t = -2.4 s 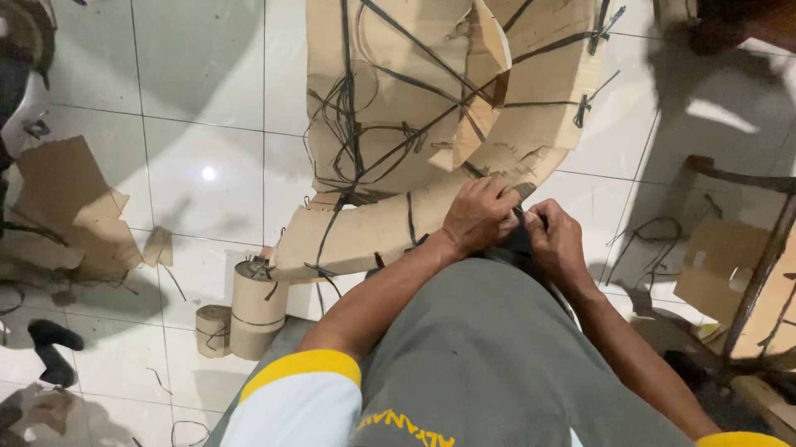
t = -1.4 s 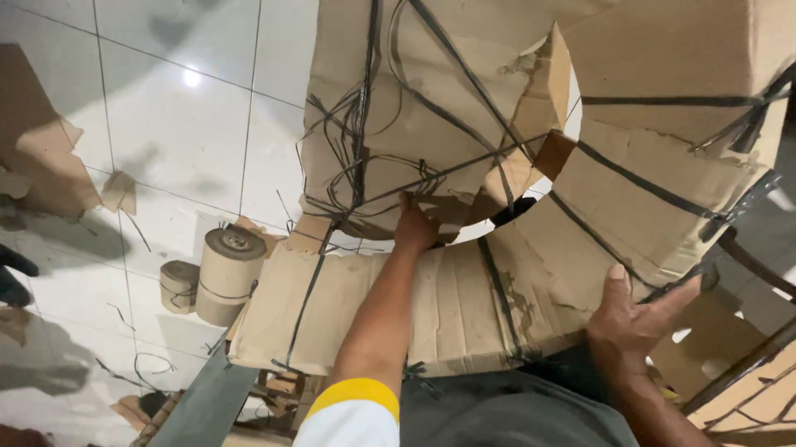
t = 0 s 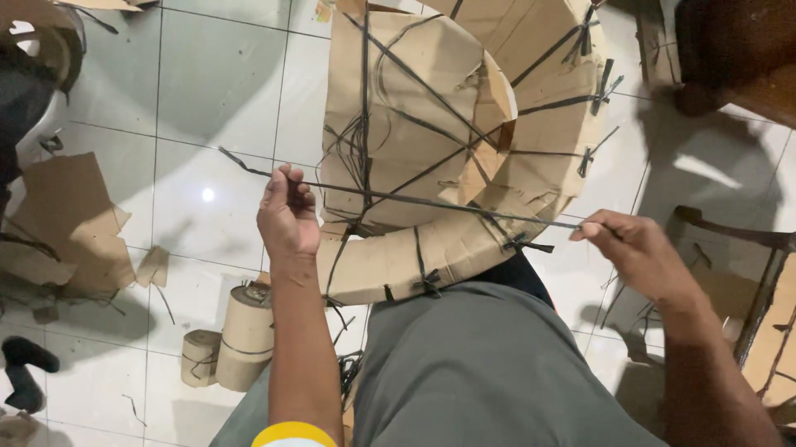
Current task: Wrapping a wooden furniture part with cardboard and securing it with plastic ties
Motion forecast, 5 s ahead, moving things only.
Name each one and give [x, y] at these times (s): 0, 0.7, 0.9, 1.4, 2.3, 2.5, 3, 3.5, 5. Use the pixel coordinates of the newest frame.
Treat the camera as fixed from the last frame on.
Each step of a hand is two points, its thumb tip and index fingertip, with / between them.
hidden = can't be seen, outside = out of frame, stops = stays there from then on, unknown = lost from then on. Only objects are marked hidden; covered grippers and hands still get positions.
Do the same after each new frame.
black plastic tie: [417, 201] [474, 201] [470, 218] [443, 270] [456, 296] [380, 299] [318, 264] [338, 279] [357, 260]
left hand: [277, 171]/[285, 169] [329, 170]/[329, 187] [371, 207]/[370, 216] [399, 249]/[399, 261] [420, 308]/[429, 295] [377, 278]/[394, 279] [320, 260]/[338, 262] [349, 199]/[351, 200] [353, 223]/[360, 221]
right hand: [586, 227]/[571, 241] [638, 233]/[635, 233] [576, 233]/[594, 192] [478, 285]/[474, 278] [481, 310]/[473, 304] [370, 312]/[372, 309] [323, 287]/[319, 288] [357, 341]/[352, 320] [368, 279]/[364, 286]

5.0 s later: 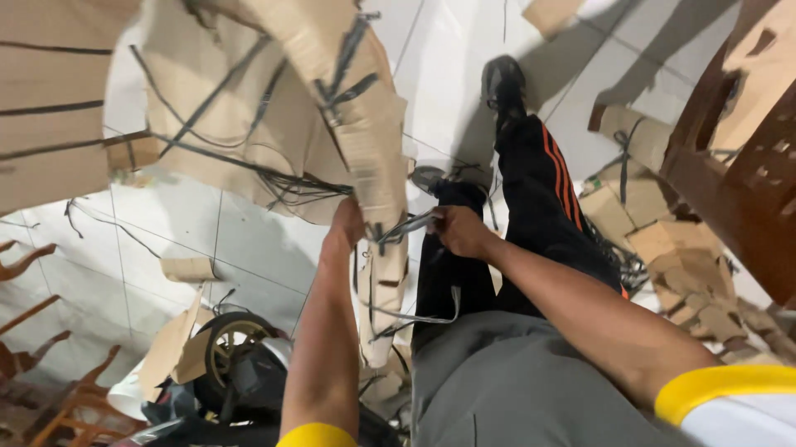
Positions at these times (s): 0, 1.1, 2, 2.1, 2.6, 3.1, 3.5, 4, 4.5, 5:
black plastic tie: [410, 225] [326, 257] [337, 240] [336, 244] [341, 254] [322, 253] [324, 261] [388, 303] [371, 302] [367, 285]
left hand: [374, 208]/[376, 198] [288, 294]/[298, 280] [283, 273]/[292, 264] [289, 273]/[298, 264] [318, 289]/[324, 274] [292, 284]/[300, 273] [294, 287]/[304, 277] [373, 306]/[378, 297] [389, 296]/[393, 291] [376, 290]/[384, 293]
right hand: [429, 228]/[437, 233] [462, 255]/[467, 240] [488, 232]/[491, 218] [483, 238]/[486, 222] [459, 264]/[462, 251] [450, 273]/[454, 259] [449, 279]/[454, 263] [407, 316]/[408, 310] [363, 319]/[369, 311] [387, 305]/[377, 291]

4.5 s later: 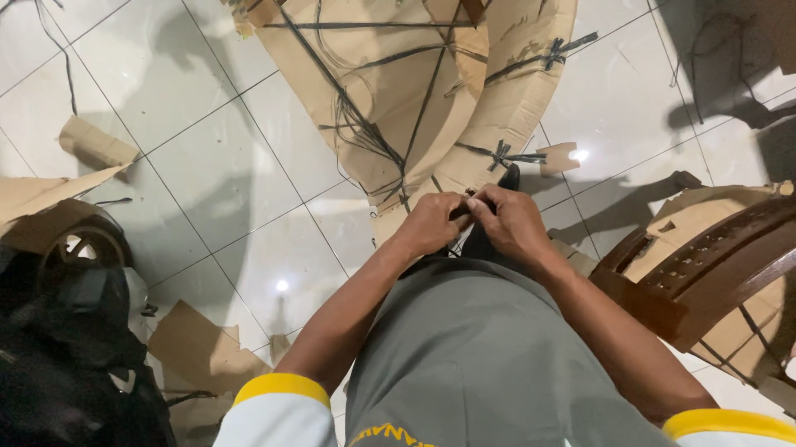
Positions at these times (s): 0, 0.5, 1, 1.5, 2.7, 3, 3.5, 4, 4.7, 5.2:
black plastic tie: [465, 204] [466, 192] [465, 192] [469, 188] [461, 204] [455, 199] [449, 200] [464, 203] [463, 201] [467, 197]
left hand: [469, 213]/[474, 211] [472, 199]/[464, 210] [472, 199]/[463, 210] [471, 192]/[465, 199] [459, 213]/[459, 197] [447, 211]/[439, 217] [440, 204]/[430, 212] [460, 195]/[460, 207] [467, 211]/[469, 206] [468, 200]/[467, 195]
right hand: [472, 202]/[471, 203] [474, 212]/[473, 199] [471, 215]/[474, 208] [480, 210]/[481, 209] [470, 201]/[468, 204] [472, 208]/[476, 213] [462, 212]/[466, 219] [480, 208]/[471, 217] [472, 202]/[462, 188] [475, 206]/[467, 200]

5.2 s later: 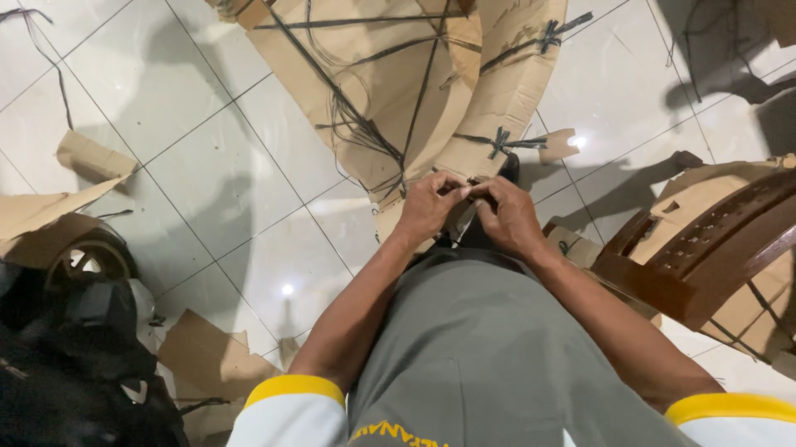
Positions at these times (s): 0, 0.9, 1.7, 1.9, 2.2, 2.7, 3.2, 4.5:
left hand: [469, 190]/[468, 185] [458, 197]/[452, 158] [456, 195]/[455, 158] [455, 193]/[459, 176] [454, 195]/[457, 191] [460, 197]/[458, 199] [452, 198]/[450, 204] [471, 202]/[457, 191]
right hand: [476, 195]/[468, 190] [467, 186]/[469, 187] [459, 191]/[470, 193] [465, 192]/[468, 194] [465, 193]/[467, 192] [467, 192]/[466, 190] [477, 196]/[482, 198] [493, 206]/[496, 206]

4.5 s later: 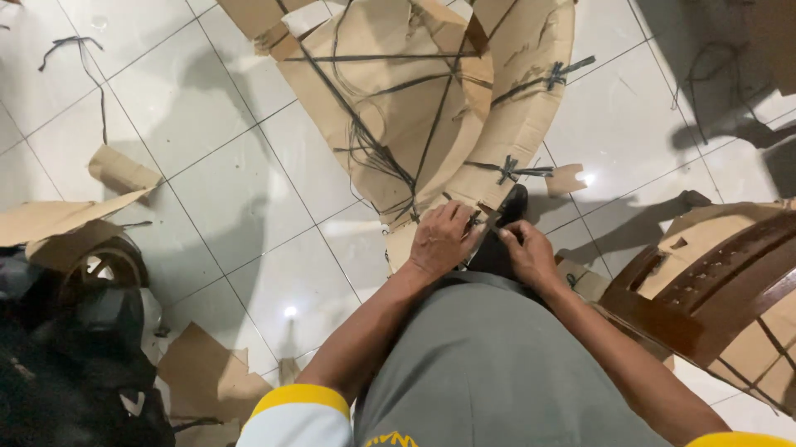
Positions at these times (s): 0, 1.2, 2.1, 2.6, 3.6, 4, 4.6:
black plastic tie: [408, 84] [408, 84] [378, 48] [486, 68] [510, 178] [498, 179] [500, 178]
left hand: [481, 224]/[468, 213] [458, 258]/[441, 222] [463, 259]/[440, 225] [460, 231]/[441, 201] [458, 157]/[471, 152] [485, 162]/[492, 158] [503, 185]/[504, 189]
right hand: [503, 230]/[505, 230] [432, 109]/[439, 123] [410, 51]/[411, 53] [505, 99]/[506, 124] [582, 187]/[572, 155] [521, 184]/[519, 196] [520, 179]/[515, 185]

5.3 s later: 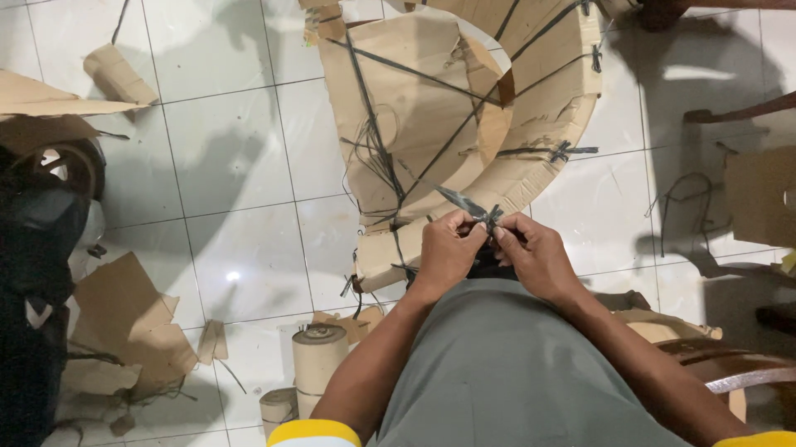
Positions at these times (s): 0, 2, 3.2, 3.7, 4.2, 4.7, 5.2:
black plastic tie: [483, 221] hidden [531, 219] [503, 230] [526, 241] [512, 246] [506, 241]
thin black plastic strip: hidden [283, 88] [366, 91] [366, 91] [366, 91] [366, 91] hidden
left hand: [478, 225]/[479, 228] [276, 88]/[278, 82] [526, 205]/[529, 214] [446, 160]/[428, 157] [470, 184]/[464, 182] [477, 180]/[470, 196] [504, 186]/[494, 201]

